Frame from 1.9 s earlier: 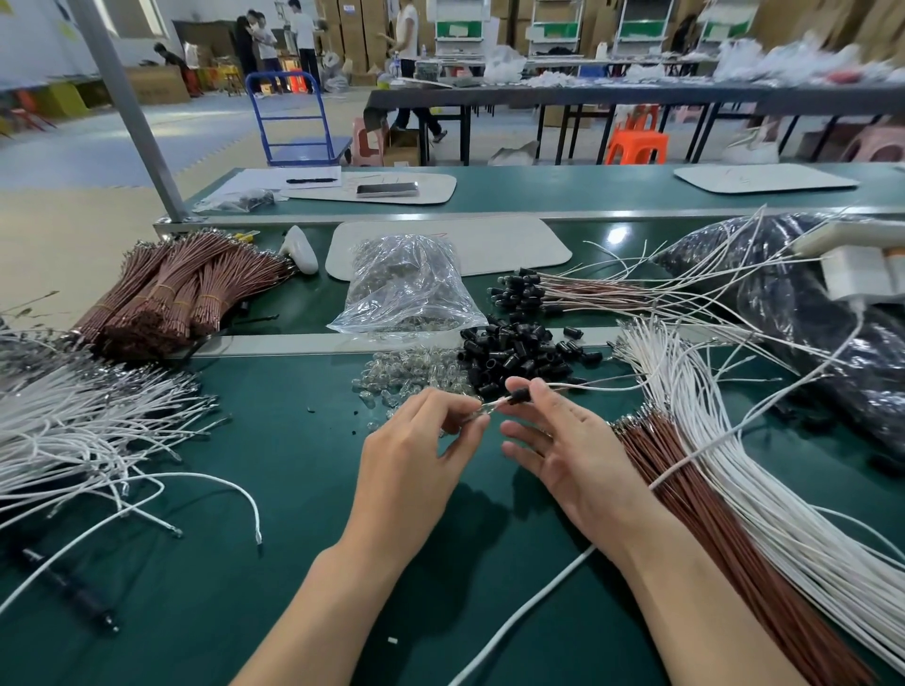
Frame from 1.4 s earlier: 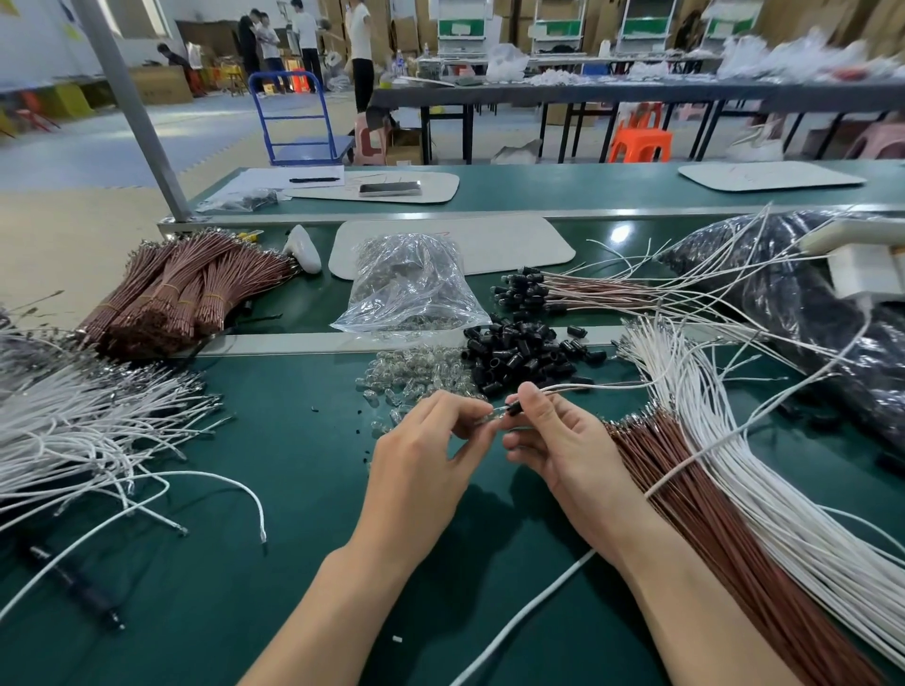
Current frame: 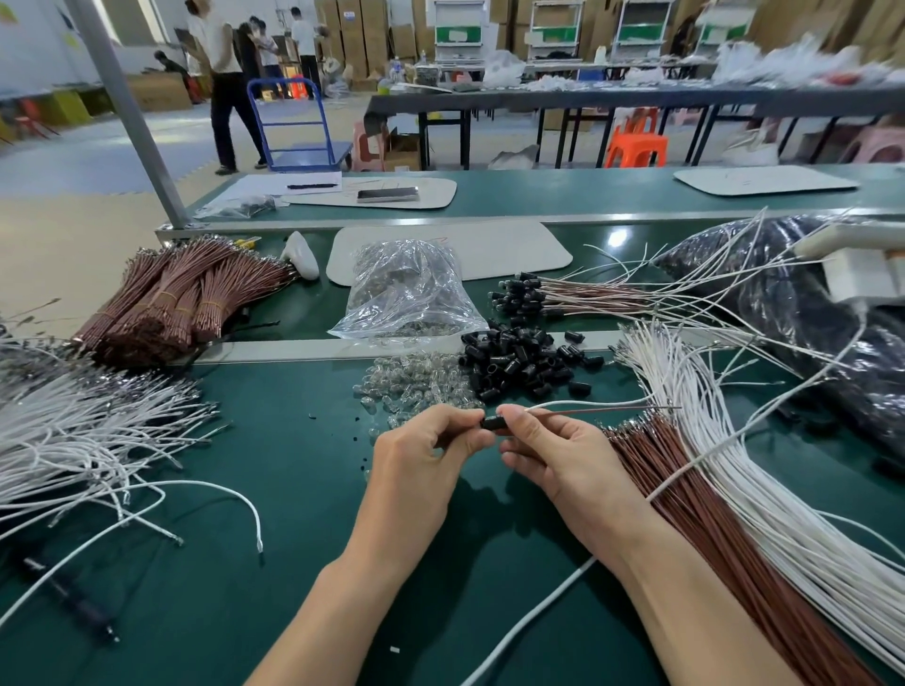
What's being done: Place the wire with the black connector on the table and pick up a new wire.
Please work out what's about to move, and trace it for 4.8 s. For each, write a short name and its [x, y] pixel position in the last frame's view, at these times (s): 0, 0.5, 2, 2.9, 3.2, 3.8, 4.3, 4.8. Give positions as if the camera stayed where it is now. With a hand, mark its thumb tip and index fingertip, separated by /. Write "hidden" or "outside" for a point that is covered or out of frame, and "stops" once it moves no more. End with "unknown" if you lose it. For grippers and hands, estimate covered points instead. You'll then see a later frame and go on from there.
brown and white wire pair with black connector: [537, 410] [542, 409] [509, 419] [502, 421] [506, 423] [502, 424] [502, 426] [502, 418]
left hand: [487, 436]/[487, 417] [481, 427]/[482, 404] [480, 409]/[455, 423] [463, 408]/[433, 457] [462, 407]/[442, 461] [453, 401]/[441, 442] [436, 406]/[435, 452] [450, 396]/[450, 436]
right hand: [508, 410]/[491, 417] [515, 406]/[510, 398] [489, 402]/[460, 409] [479, 413]/[453, 415] [477, 415]/[454, 416] [469, 419]/[446, 425] [467, 424]/[448, 431] [472, 413]/[451, 408]

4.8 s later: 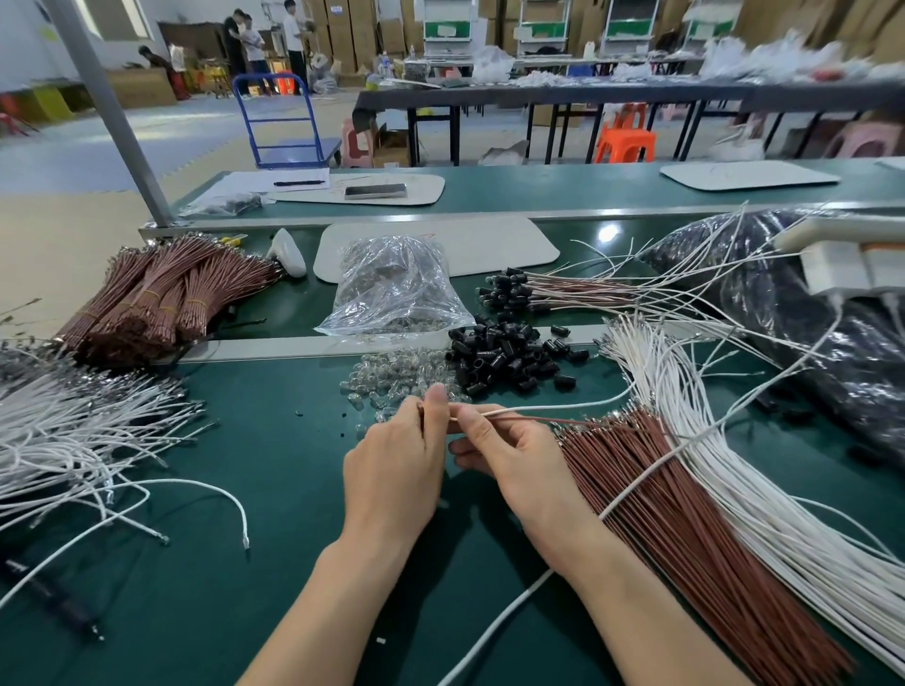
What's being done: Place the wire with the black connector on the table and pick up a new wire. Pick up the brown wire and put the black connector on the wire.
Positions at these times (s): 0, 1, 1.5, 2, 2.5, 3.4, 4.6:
brown and white wire pair with black connector: [488, 413] [488, 429] [487, 431] [485, 433] [453, 392] [592, 247] hidden
left hand: [437, 392]/[438, 431] [436, 392]/[412, 453] [412, 415]/[414, 428] [405, 412]/[413, 457] [361, 365]/[390, 395] [526, 243]/[524, 241] [538, 456]/[550, 453]
right hand: [459, 409]/[438, 403] [458, 418]/[434, 429] [452, 426]/[429, 443] [449, 425]/[423, 439] [478, 394]/[461, 383] [690, 235]/[676, 230] [571, 365]/[563, 332]

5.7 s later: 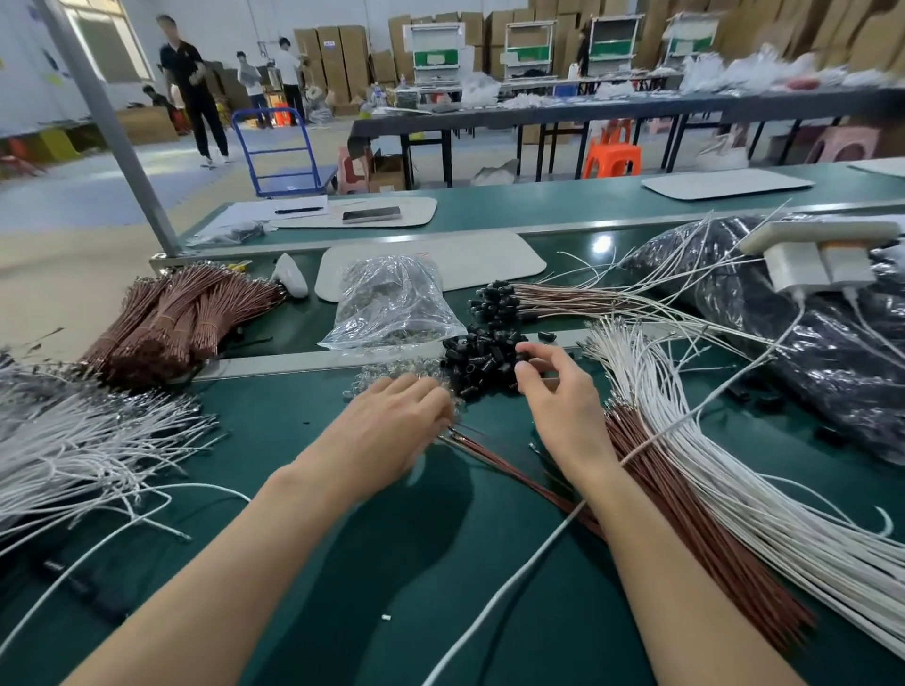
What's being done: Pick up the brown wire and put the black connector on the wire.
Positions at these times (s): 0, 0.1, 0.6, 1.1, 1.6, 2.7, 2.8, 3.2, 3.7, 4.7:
single brown wire: [506, 467] [487, 450] [452, 359] [453, 380] [451, 377] [453, 375] [452, 375] [455, 377] [489, 372] [573, 343]
black connector sleeve: [523, 356] [527, 349] [519, 364] [542, 355] [540, 355] [532, 354] [529, 355] [506, 364] [452, 395] [527, 367]
left hand: [450, 411]/[449, 409] [421, 405]/[419, 403] [376, 408]/[379, 412] [385, 422]/[384, 424] [376, 413]/[378, 418] [379, 414]/[378, 424] [379, 415]/[382, 426] [386, 414]/[389, 430] [419, 417]/[422, 420] [440, 426]/[447, 406]
right hand: [520, 360]/[514, 344] [528, 353]/[525, 337] [516, 372]/[508, 353] [547, 358]/[537, 342] [542, 360]/[534, 342] [533, 361]/[533, 340] [529, 363]/[530, 340] [506, 371]/[502, 349] [452, 401]/[446, 379] [530, 368]/[522, 342]

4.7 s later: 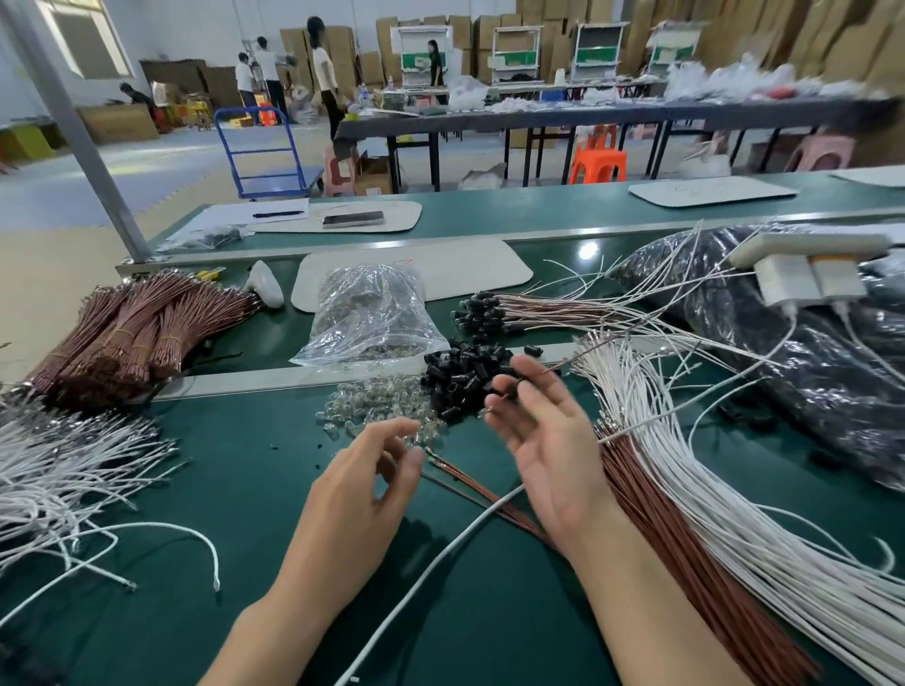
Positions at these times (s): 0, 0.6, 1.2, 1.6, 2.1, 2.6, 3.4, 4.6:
single brown wire: [563, 362] [785, 386] [800, 377] [788, 371] [577, 353] [518, 378] [588, 380] [573, 395]
black connector sleeve: [515, 388] [685, 395] [686, 390] [681, 389] [530, 386] [475, 418] [534, 385] [507, 391]
single white wire: hidden hidden [616, 366] [590, 340] [395, 306] [356, 435] [344, 421] [349, 419]
left hand: [420, 456]/[427, 434] [624, 379]/[596, 406] [616, 366]/[614, 388] [569, 304]/[582, 323] [308, 307]/[323, 309] [249, 400]/[259, 393] [368, 407]/[387, 407] [381, 408]/[399, 405]
right hand: [518, 388]/[509, 361] [699, 397]/[709, 365] [691, 394]/[699, 360] [682, 395]/[687, 359] [530, 387]/[517, 357] [479, 415]/[458, 393] [536, 393]/[532, 361] [508, 398]/[510, 369]

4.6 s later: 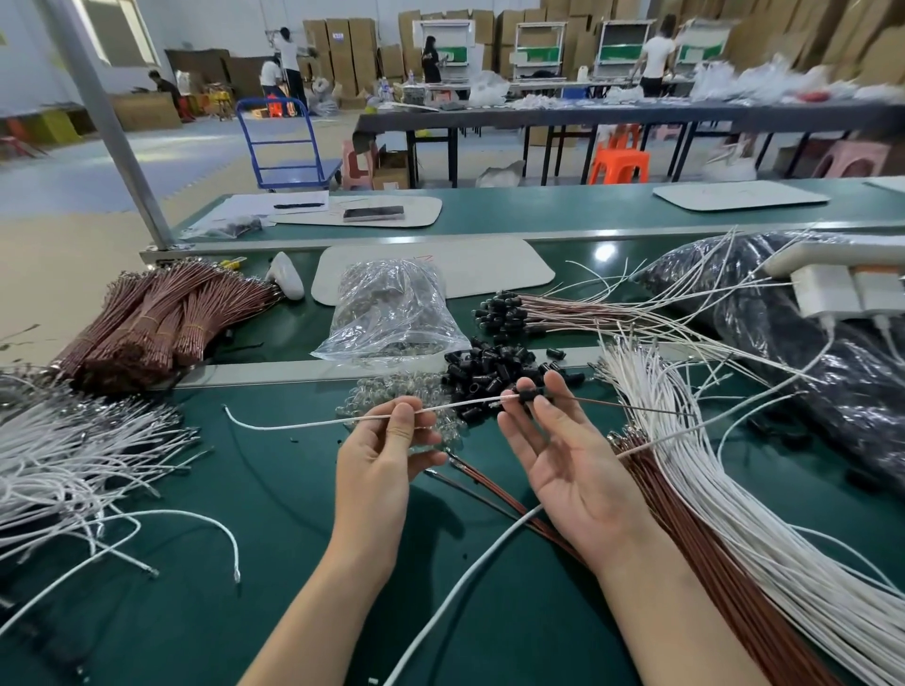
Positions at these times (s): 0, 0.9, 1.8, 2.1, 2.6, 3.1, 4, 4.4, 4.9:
single brown wire: [601, 403] [585, 412] [556, 414] [551, 420] [551, 423] [501, 403] [428, 345] [568, 396] [567, 401]
black connector sleeve: [532, 396] [517, 395] [476, 416] [469, 423] [465, 419] [426, 402] [349, 380] [492, 415] [497, 416]
single white wire: [371, 417] [361, 415] [372, 418] [370, 429] [379, 425] [452, 394] [456, 343] [589, 384] [588, 383]
left hand: [402, 407]/[421, 405] [392, 396]/[412, 409] [444, 406]/[458, 410] [450, 411]/[461, 413] [449, 415]/[458, 410] [408, 404]/[416, 395] [341, 388]/[351, 392] [453, 423]/[458, 426] [457, 428]/[465, 429]
right hand: [533, 403]/[536, 373] [522, 409]/[520, 378] [485, 423]/[481, 396] [486, 416]/[467, 403] [498, 409]/[480, 397] [595, 376]/[582, 370] [517, 411]/[506, 381] [498, 413]/[488, 394] [505, 414]/[493, 392]

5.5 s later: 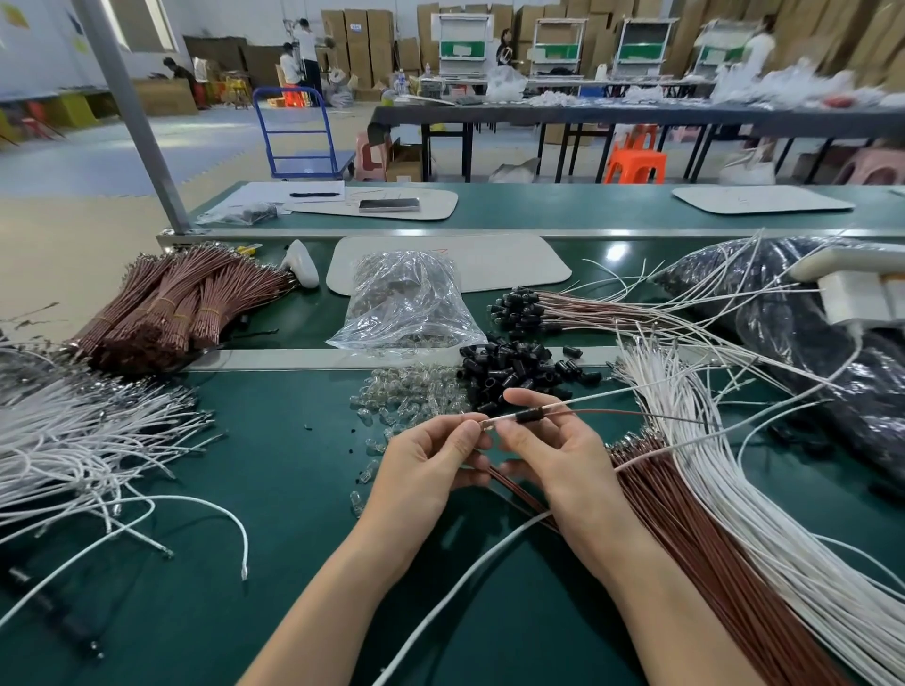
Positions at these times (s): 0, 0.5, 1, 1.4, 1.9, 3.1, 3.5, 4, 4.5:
single brown wire: [594, 410] [596, 399] [598, 410] [590, 412] [592, 414] [605, 414] [615, 420] [615, 415] [602, 410]
black connector sleeve: [529, 416] [528, 416] [520, 417] [509, 416] [506, 423] [526, 420] [541, 415] [544, 409] [536, 410]
single white wire: [608, 393] [610, 392] [609, 390] [604, 388] [606, 394] [612, 402] [626, 406] [627, 408] [609, 405]
small clear plastic insert: [356, 504] [356, 504] [356, 504] [356, 504] [356, 504] hidden hidden [483, 411] [491, 414]
left hand: [476, 427]/[494, 424] [480, 426]/[493, 426] [474, 431]/[486, 433] [468, 426]/[480, 430] [480, 427]/[490, 435] [441, 432]/[443, 438] [368, 492]/[365, 491] [479, 404]/[481, 400] [482, 416]/[491, 411]
right hand: [497, 421]/[503, 395] [498, 424]/[498, 394] [492, 421]/[499, 386] [525, 401]/[499, 393] [521, 406]/[494, 399] [497, 430]/[498, 411] [512, 426]/[518, 403] [518, 415]/[523, 393] [508, 413]/[516, 394]

